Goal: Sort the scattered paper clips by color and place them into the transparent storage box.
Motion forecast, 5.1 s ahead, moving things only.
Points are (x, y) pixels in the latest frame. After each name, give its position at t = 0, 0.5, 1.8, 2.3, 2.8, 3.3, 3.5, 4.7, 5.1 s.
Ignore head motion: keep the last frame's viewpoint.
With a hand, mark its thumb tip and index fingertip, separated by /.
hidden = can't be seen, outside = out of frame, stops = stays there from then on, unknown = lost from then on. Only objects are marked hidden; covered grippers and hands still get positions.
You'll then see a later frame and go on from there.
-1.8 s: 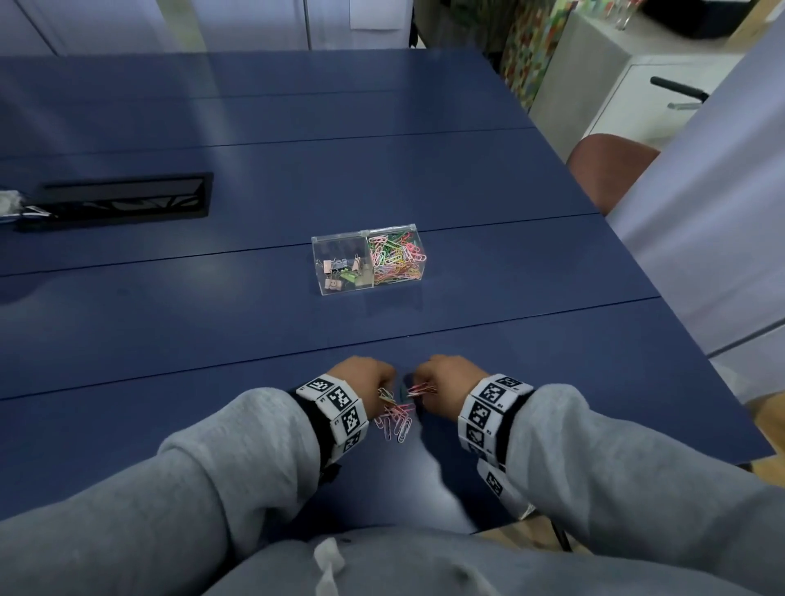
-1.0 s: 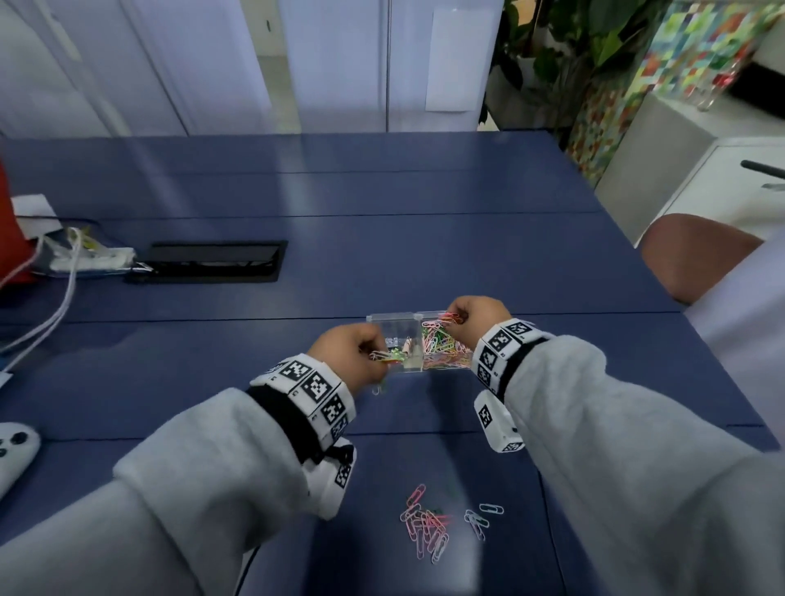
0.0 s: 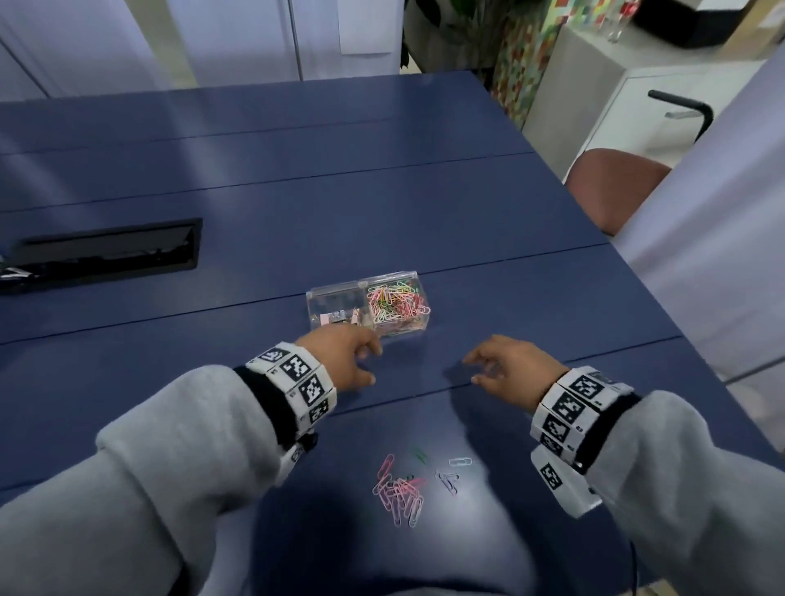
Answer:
bunch of pink paper clips: hidden hidden (437, 491) (414, 298) (421, 306) hidden hidden hidden hidden
bunch of pale pink paper clips: hidden hidden (383, 505) (356, 482) (375, 301) hidden hidden hidden hidden
left hand: (372, 376)/(378, 351) (378, 518)/(399, 439) (374, 500)/(382, 506) (345, 479)/(348, 488) (379, 305)/(374, 306) (383, 330)/(385, 312) (351, 446)/(380, 419) (391, 528)/(393, 481) (373, 508)/(387, 506)
right hand: (473, 376)/(462, 362) (439, 507)/(430, 451) (440, 494)/(431, 485) (416, 306)/(411, 303) (428, 311)/(421, 305) (453, 415)/(441, 401) (432, 454)/(403, 431) (424, 511)/(413, 486) (429, 508)/(421, 504)

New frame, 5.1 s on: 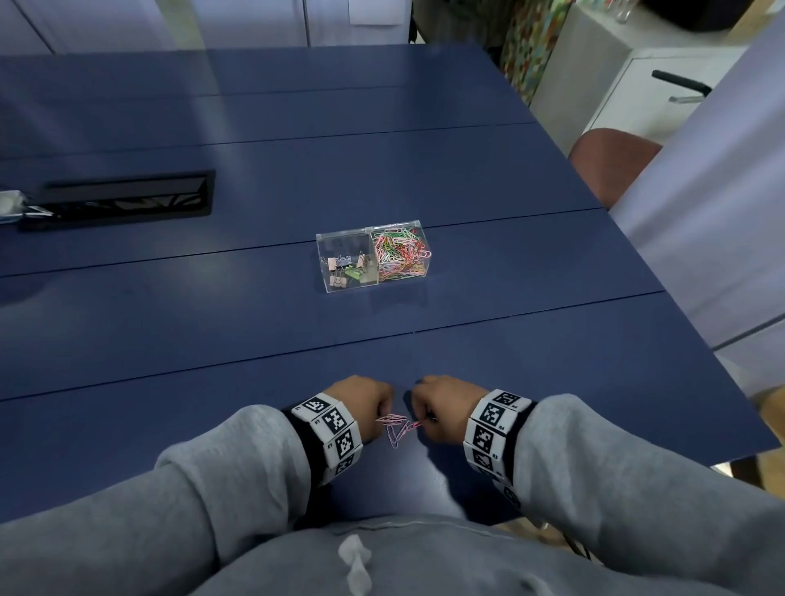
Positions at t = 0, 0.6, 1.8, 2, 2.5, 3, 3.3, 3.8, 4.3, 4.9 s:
bunch of pink and white paper clips: (389, 420) (348, 332) hidden hidden hidden hidden hidden hidden hidden hidden
bunch of pink paper clips: (415, 424) (429, 259) hidden hidden hidden hidden hidden hidden hidden hidden
few pink paper clips: hidden (380, 423) (380, 423) (380, 423) (380, 423) (394, 431) (384, 428) (382, 432) (385, 439) (358, 314)
few blue and white paper clips: hidden (449, 425) (449, 425) (449, 425) (449, 425) (429, 423) (418, 429) (422, 434) (439, 436) (432, 410)
left hand: (374, 419)/(387, 417) (342, 348)/(340, 335) (363, 270)/(361, 249) (339, 355)/(349, 333) (360, 434)/(378, 390) (382, 442)/(395, 404) (374, 431)/(393, 414) (367, 422)/(405, 422) (376, 428)/(381, 428) (353, 321)/(345, 321)
right hand: (424, 421)/(417, 419) (436, 271)/(433, 267) (459, 285)/(455, 278) (462, 335)/(455, 327) (451, 427)/(435, 396) (440, 430)/(421, 408) (425, 425)/(400, 410) (426, 428)/(404, 419) (440, 446)/(442, 433) (438, 401)/(430, 393)

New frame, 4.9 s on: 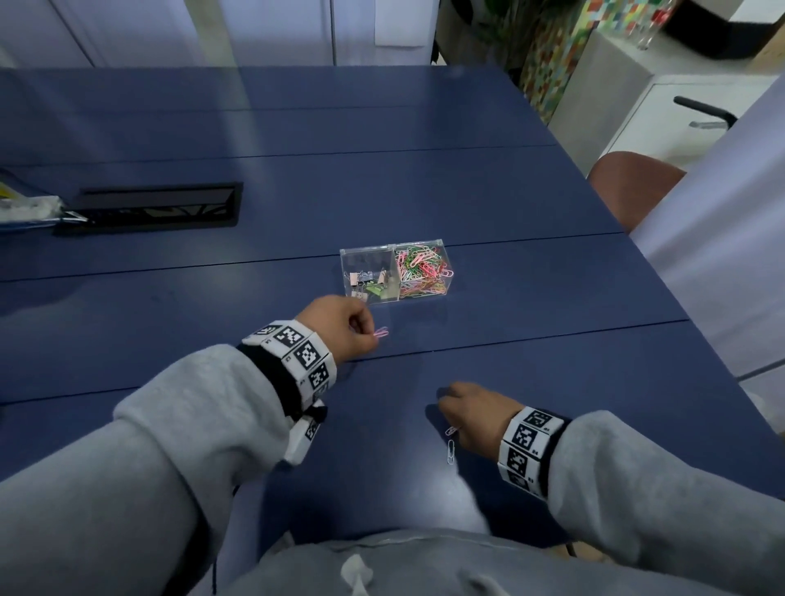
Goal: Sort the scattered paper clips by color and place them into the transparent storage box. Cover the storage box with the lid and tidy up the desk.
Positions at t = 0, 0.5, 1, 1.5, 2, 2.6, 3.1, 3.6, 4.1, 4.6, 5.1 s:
few blue and white paper clips: (450, 431) (463, 415) (451, 265) hidden hidden hidden hidden hidden hidden hidden hidden
left hand: (375, 339)/(368, 338) (411, 257)/(414, 253) (394, 264)/(401, 257) (345, 372)/(346, 360) unknown
right hand: (456, 423)/(448, 413) (472, 413)/(462, 412) (449, 275)/(454, 267) (437, 306)/(425, 300) unknown

